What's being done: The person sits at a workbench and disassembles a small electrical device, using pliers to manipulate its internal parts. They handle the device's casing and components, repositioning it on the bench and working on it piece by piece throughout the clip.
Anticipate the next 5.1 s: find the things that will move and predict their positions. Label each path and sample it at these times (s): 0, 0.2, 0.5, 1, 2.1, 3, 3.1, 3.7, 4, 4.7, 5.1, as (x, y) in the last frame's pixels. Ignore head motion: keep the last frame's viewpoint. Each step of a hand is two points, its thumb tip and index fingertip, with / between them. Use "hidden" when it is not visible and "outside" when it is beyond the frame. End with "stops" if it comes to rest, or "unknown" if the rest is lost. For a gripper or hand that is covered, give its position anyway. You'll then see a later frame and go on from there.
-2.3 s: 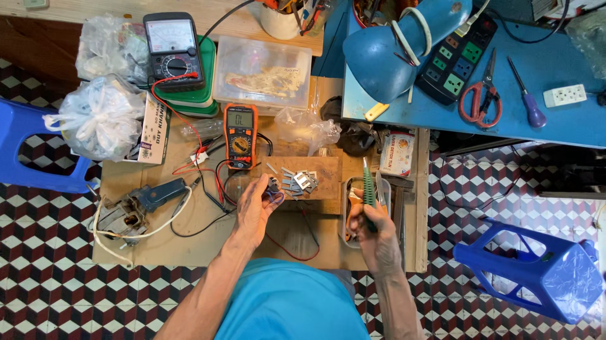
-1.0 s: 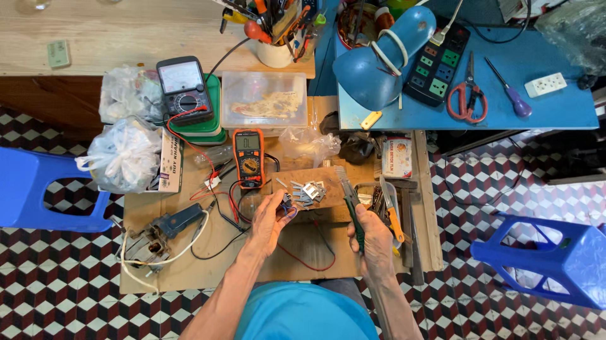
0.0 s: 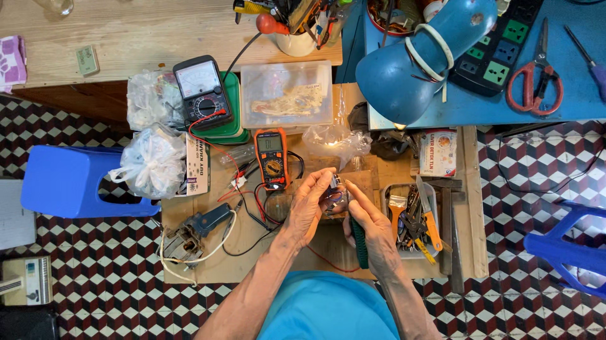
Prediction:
small blue and black electrical switch: (333, 187) (330, 190) (333, 194) (339, 197) (350, 202) (355, 203) (355, 202) (354, 201) (355, 201) (354, 199) (348, 200)
green-handled utility knife: (359, 238) (353, 239) (355, 241) (361, 245) (366, 244) (373, 243) (374, 243) (374, 245) (375, 246) (369, 232) (376, 243)
left hand: (324, 176)/(334, 171) (324, 177)/(333, 174) (328, 177)/(334, 177) (334, 182)/(339, 180) (345, 188)/(348, 188) (351, 190)/(355, 184) (351, 189)/(356, 183) (351, 190)/(354, 182) (352, 191)/(355, 183) (351, 193)/(353, 185) (333, 191)/(348, 182)
right hand: (354, 205)/(349, 183) (348, 205)/(341, 185) (350, 207)/(342, 187) (357, 210)/(348, 192) (362, 214)/(356, 198) (371, 212)/(361, 196) (372, 213)/(362, 196) (372, 214)/(361, 196) (374, 214)/(362, 197) (363, 217)/(361, 200) (376, 224)/(364, 207)

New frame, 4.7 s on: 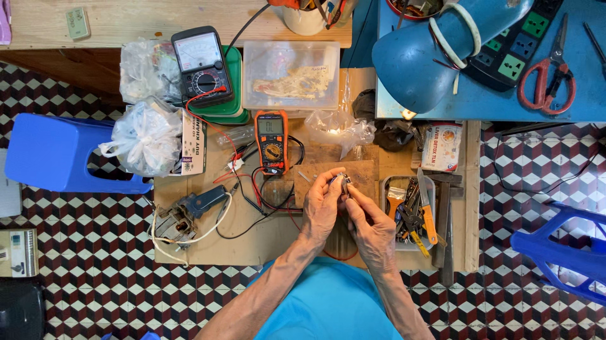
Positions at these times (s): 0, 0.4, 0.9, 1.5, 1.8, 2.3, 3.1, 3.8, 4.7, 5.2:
small blue and black electrical switch: (343, 185) (335, 185) (331, 186) (331, 187) (332, 185) (332, 185) (331, 187) (333, 189) (318, 190) (324, 194)
green-handled utility knife: (354, 219) (361, 230) (354, 227) (364, 237) (355, 239) (358, 241) (356, 243) (359, 244) (363, 232) (349, 244)
left hand: (339, 179)/(343, 170) (320, 175)/(336, 166) (317, 177)/(335, 169) (317, 179)/(332, 167) (330, 187)/(330, 166) (332, 194)/(328, 171) (333, 199)/(326, 172) (335, 203)/(328, 171) (306, 186)/(315, 175) (314, 189)/(323, 177)
right hand: (349, 204)/(349, 186) (362, 211)/(351, 193) (348, 212)/(341, 194) (358, 207)/(350, 186) (351, 197)/(342, 178) (353, 201)/(342, 182) (351, 207)/(342, 191) (357, 205)/(345, 193) (364, 197)/(354, 186) (341, 211)/(332, 192)

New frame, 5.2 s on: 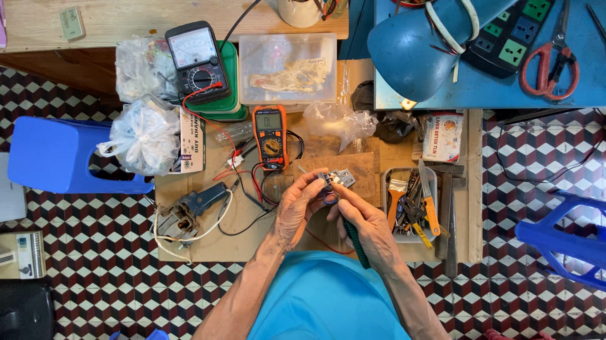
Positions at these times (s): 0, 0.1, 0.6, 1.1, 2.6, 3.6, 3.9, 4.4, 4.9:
green-handled utility knife: (353, 236) (353, 236) (354, 238) (357, 237) (348, 216) (360, 247) (362, 243) (365, 241) (359, 242)
left hand: (316, 182)/(325, 171) (318, 184)/(326, 172) (321, 184)/(327, 173) (323, 184)/(328, 174) (323, 188)/(330, 174) (332, 195)/(326, 176) (315, 181)/(312, 168) (307, 177)/(321, 171) (320, 184)/(329, 173)
right hand: (344, 204)/(335, 185) (344, 205)/(334, 186) (346, 204)/(336, 186) (349, 203)/(336, 187) (339, 215)/(340, 191) (347, 213)/(342, 192) (351, 204)/(345, 190) (355, 206)/(349, 185) (349, 206)/(338, 186)

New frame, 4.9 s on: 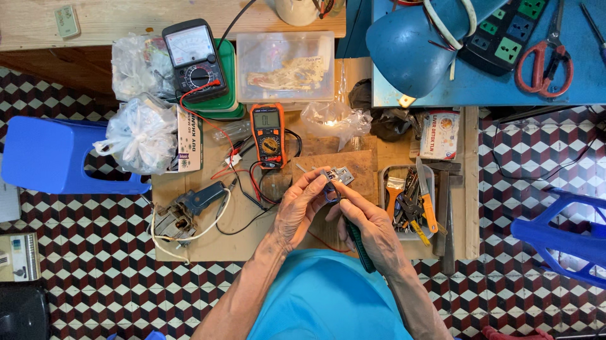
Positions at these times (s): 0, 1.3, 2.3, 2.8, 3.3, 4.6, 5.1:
left hand: (318, 181)/(327, 170) (323, 184)/(330, 176) (326, 184)/(333, 177) (329, 186)/(336, 176) (328, 183)/(333, 175) (328, 189)/(329, 174) (330, 190)/(332, 177)

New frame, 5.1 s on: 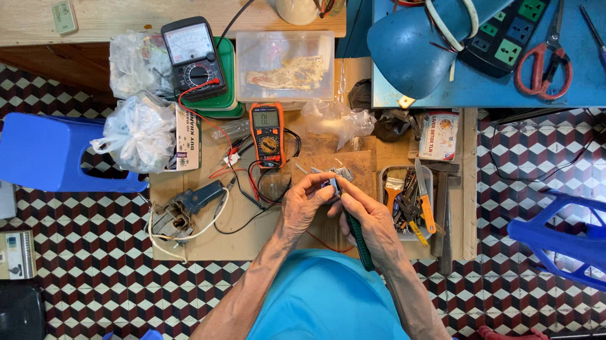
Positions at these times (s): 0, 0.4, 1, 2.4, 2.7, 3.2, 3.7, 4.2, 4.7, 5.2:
left hand: (329, 190)/(332, 178) (331, 189)/(334, 178) (330, 192)/(321, 167) (322, 182)/(330, 173) (323, 182)/(330, 171) (326, 183)/(334, 174) (328, 186)/(333, 178) (328, 190)/(330, 178) (325, 182)/(333, 172) (321, 178)/(333, 181)
right hand: (348, 198)/(341, 179) (350, 198)/(341, 178) (361, 194)/(352, 175) (348, 204)/(338, 184) (348, 204)/(338, 184) (348, 204)/(339, 186) (343, 209)/(341, 190) (343, 209)/(338, 192) (360, 207)/(353, 184) (352, 205)/(342, 184)

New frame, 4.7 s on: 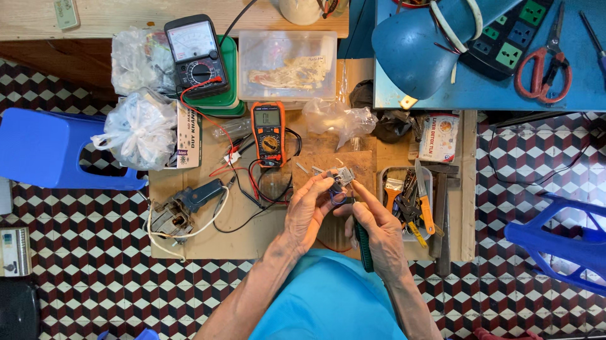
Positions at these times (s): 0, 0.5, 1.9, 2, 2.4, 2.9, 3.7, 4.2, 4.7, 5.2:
small blue and black electrical switch: (336, 188) (334, 190) (325, 181) (329, 180) (334, 179) (337, 181) (339, 183) (335, 184) stops
green-handled utility knife: (363, 238) (360, 241) (363, 237) (362, 235) (360, 234) (363, 237) (365, 241) (356, 228) (357, 238) (352, 221)
left hand: (326, 181)/(334, 172) (322, 178)/(334, 181) (315, 172)/(327, 165) (318, 175)/(329, 165) (331, 180)/(336, 163) (335, 182)/(338, 165) (338, 186)/(341, 168) (338, 188)/(336, 172) (336, 191)/(337, 173) (340, 194)/(338, 177)
right hand: (360, 206)/(354, 184) (352, 204)/(343, 184) (359, 203)/(350, 179) (357, 202)/(350, 179) (355, 198)/(345, 177) (359, 202)/(350, 181) (360, 207)/(351, 187) (348, 211)/(347, 190) stops

